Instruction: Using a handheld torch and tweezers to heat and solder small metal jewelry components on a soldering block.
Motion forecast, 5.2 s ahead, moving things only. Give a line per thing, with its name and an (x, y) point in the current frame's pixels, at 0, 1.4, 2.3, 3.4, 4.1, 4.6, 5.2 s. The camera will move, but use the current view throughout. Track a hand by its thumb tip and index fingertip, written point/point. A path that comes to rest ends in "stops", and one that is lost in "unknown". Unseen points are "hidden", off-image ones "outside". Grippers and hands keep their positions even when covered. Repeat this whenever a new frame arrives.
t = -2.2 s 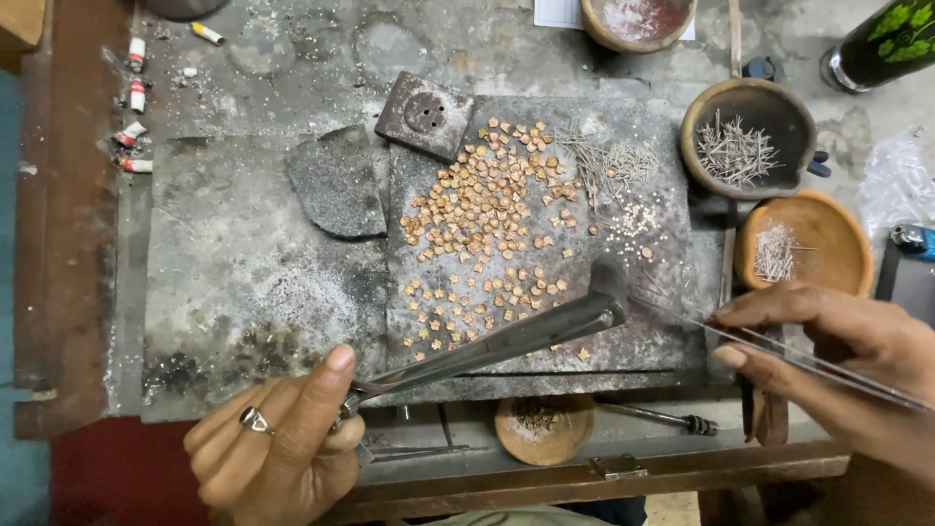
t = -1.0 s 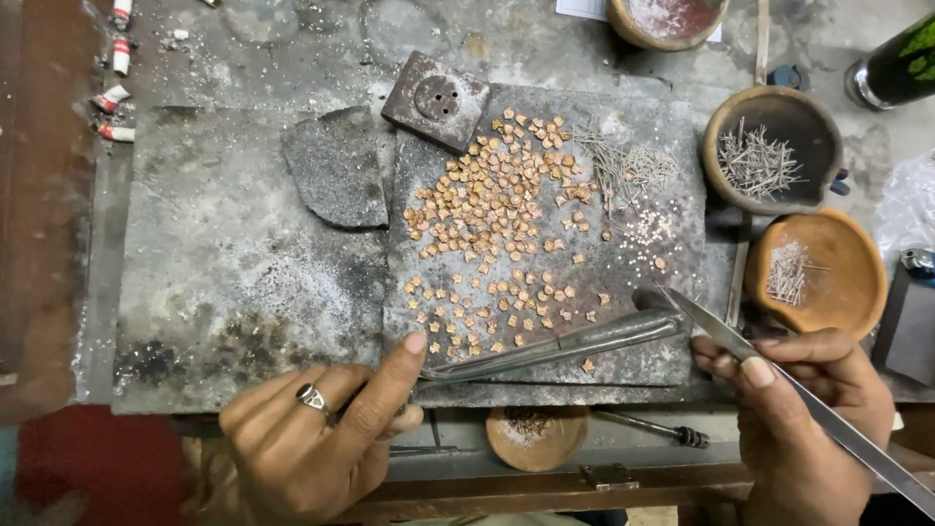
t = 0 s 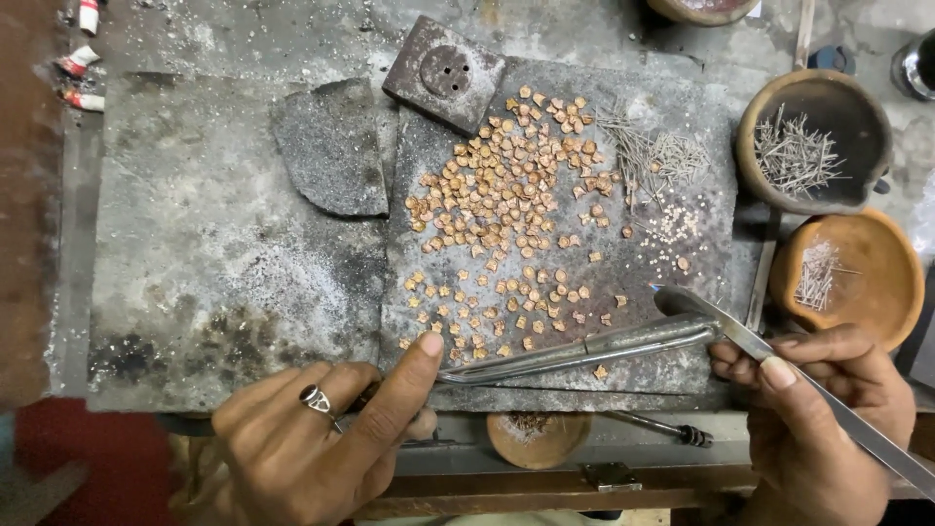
metal gas soldering torch: (548, 359) (485, 374) (520, 383) (527, 380) (526, 380) (526, 377) (460, 349)
long steel tweezers: (818, 397) (782, 437) (768, 444) (761, 434) (761, 433) (754, 428) (747, 422)
left hand: (432, 400)/(438, 347) (334, 398)/(332, 365) (392, 435)/(394, 366) (405, 410)/(398, 363) (410, 406)/(397, 363) (404, 399)/(399, 360) (274, 382)/(266, 343)
right hand: (769, 359)/(785, 351) (719, 390)/(745, 387) (724, 416)/(749, 409) (721, 405)/(740, 401) (718, 410)/(739, 401) stops

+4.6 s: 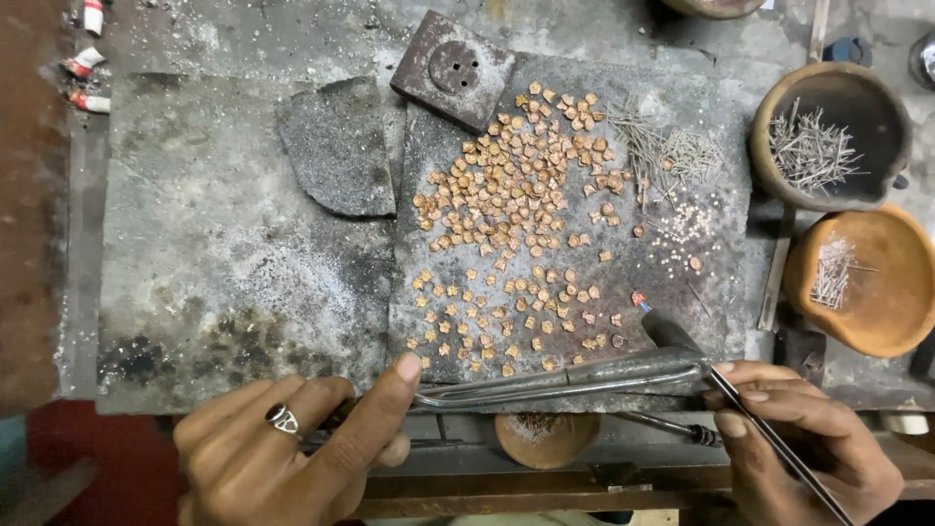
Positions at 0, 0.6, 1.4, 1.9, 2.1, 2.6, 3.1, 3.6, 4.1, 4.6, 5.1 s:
metal gas soldering torch: (536, 384) (468, 356) (493, 371) (511, 373) (521, 363) (539, 356) (556, 373) (567, 364) (567, 363) (565, 365) (508, 396)
long steel tweezers: (767, 434) (760, 428) (834, 426) (845, 410) (830, 405) (813, 379) (820, 383) (823, 379) (824, 377) (822, 376) (795, 427)
left hand: (413, 407)/(408, 368) (282, 389)/(275, 353) (333, 412)/(329, 371) (357, 412)/(364, 366) (369, 404)/(383, 358) (404, 401)/(413, 348) (430, 396)/(431, 361) (448, 404)/(445, 355) (442, 398)/(443, 354) (444, 399)/(441, 352) (304, 410)/(329, 373)
right hand: (729, 418)/(752, 406) (729, 417)/(749, 402) (785, 410)/(806, 388) (808, 383)/(824, 369) (773, 360)/(800, 355) (760, 335)/(785, 331) (776, 349)/(798, 339) (783, 352)/(799, 341) (780, 349)/(802, 339) (780, 348)/(799, 337) (772, 396)/(801, 401)

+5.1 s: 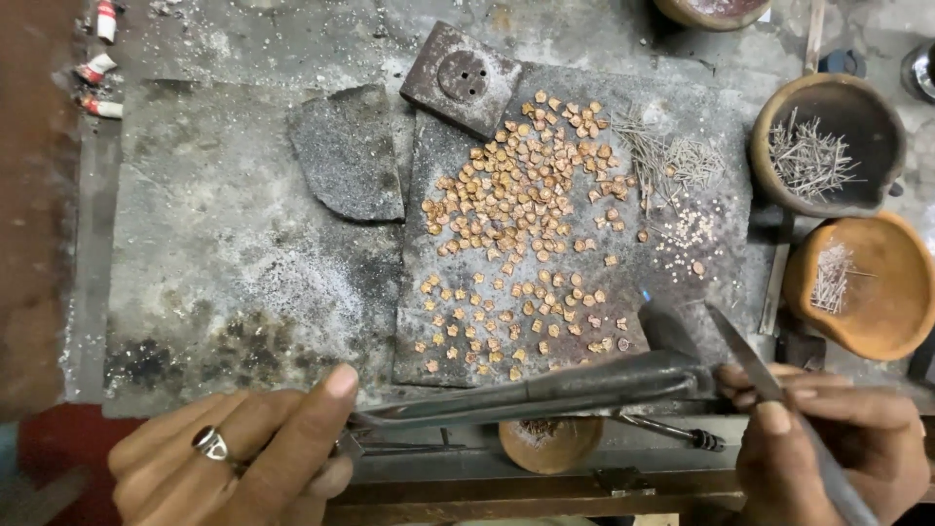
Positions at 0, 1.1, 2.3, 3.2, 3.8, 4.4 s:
metal gas soldering torch: (519, 397) (520, 412) (528, 409) (446, 371) (448, 370) (456, 377)
long steel tweezers: (801, 430) (753, 440) (753, 439) (792, 470) (767, 501) (786, 454)
left hand: (316, 411)/(342, 374) (400, 400)/(388, 387) (412, 414)/(399, 392) (226, 410)/(224, 357) (245, 418)/(229, 369) (282, 442)/(266, 374)
right hand: (777, 398)/(806, 403) (734, 432)/(760, 422) (732, 427)/(756, 423) (763, 462)/(780, 448) (750, 507)/(761, 487) (731, 439)/(746, 414)

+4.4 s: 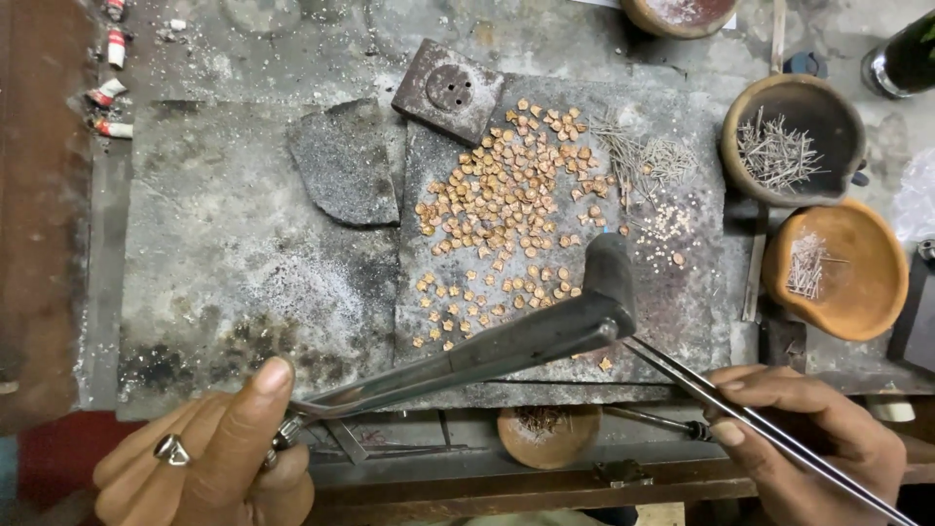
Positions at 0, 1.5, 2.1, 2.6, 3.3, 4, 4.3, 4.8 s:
metal gas soldering torch: (450, 367) (454, 359) (477, 361) (490, 357) (488, 384) stops
long steel tweezers: (767, 432) (843, 300) (867, 164) (854, 181) (733, 416) stops
left hand: (288, 432)/(272, 368) (316, 406)/(289, 355) (329, 400)/(321, 357) (338, 398)/(349, 355) (351, 422)/(357, 370) (354, 418)/(360, 371) (362, 421)/(363, 369) (350, 410)/(354, 374)
right hand: (715, 422)/(729, 397) (789, 283)/(825, 266) (828, 147)/(855, 164) (822, 168)/(857, 184) (688, 401)/(719, 402) (684, 393)/(716, 388) (683, 392)/(712, 389) (688, 397)/(722, 396)

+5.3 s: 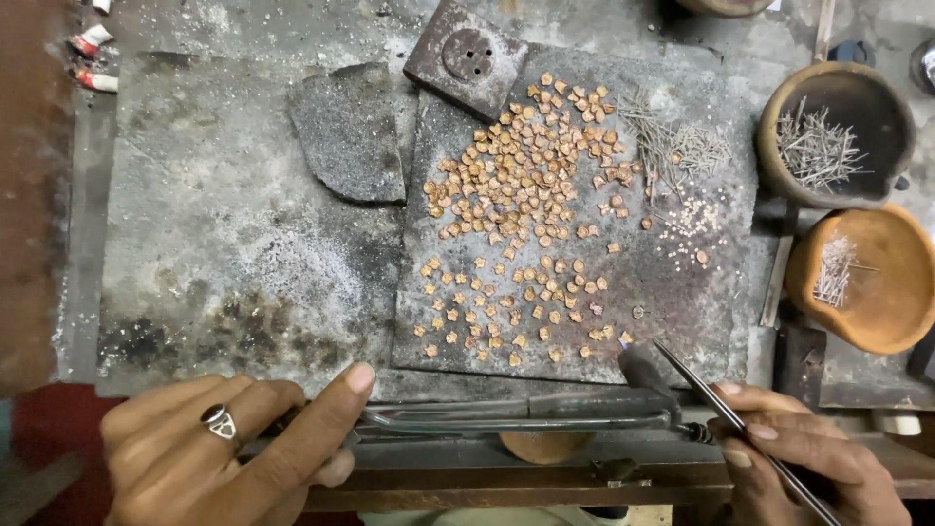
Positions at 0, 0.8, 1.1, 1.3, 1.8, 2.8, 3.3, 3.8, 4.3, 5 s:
metal gas soldering torch: (500, 415) (512, 419) (514, 420) (515, 419) (513, 420) (424, 359) (473, 374) (491, 361) (497, 364) (509, 367)
long steel tweezers: (757, 443) (745, 453) (745, 453) (745, 453) (743, 451) (829, 426) (895, 264) (895, 268) outside (917, 244)
left hand: (344, 409)/(359, 378) (373, 404)/(379, 381) (383, 411)/(382, 382) (380, 416)/(384, 384) (375, 410)/(382, 383) (236, 411)/(220, 332) (295, 403)/(282, 336) (318, 388)/(310, 344) (324, 383)/(318, 346) (338, 399)/(336, 348)
right hand: (741, 450)/(754, 428) (717, 445)/(736, 435) (715, 442)/(736, 434) (720, 444)/(736, 435) (715, 443)/(733, 435) (789, 417)/(820, 403) (842, 250)/(876, 236) (839, 232)/(860, 232) (878, 212)/(906, 212) (835, 203)/(881, 208)

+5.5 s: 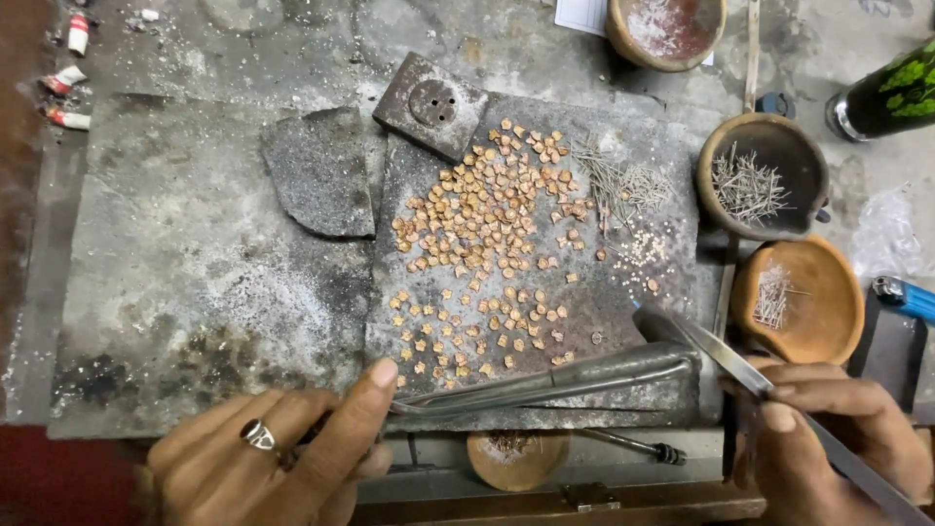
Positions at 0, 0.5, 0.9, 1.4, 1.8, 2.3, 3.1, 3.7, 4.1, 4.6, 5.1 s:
metal gas soldering torch: (526, 389) (548, 370) (506, 365) (495, 392) (496, 380) (502, 367) (524, 361) (524, 357) (524, 355) (454, 373) (423, 430)
long steel tweezers: (789, 413) (776, 417) (793, 403) (807, 305) (790, 191) (800, 339) (763, 406) (754, 401) (753, 399) (745, 436) (716, 461)
left hand: (396, 425)/(390, 371) (421, 418)/(431, 358) (356, 422)/(351, 359) (332, 461)/(324, 378) (346, 452)/(336, 370) (353, 412)/(358, 362) (399, 414)/(409, 353) (407, 400)/(413, 351) (407, 407)/(413, 350) (301, 428)/(295, 368) (257, 429)/(263, 403)
right hand: (773, 400)/(779, 409) (734, 376)/(751, 380) (752, 385)/(778, 374) (767, 289)/(787, 300) (716, 195)/(750, 219) (781, 326)/(807, 327) (709, 361)/(735, 368) (711, 361)/(736, 369) (713, 363)/(737, 370) (722, 414)/(753, 418) (699, 464)/(713, 453)

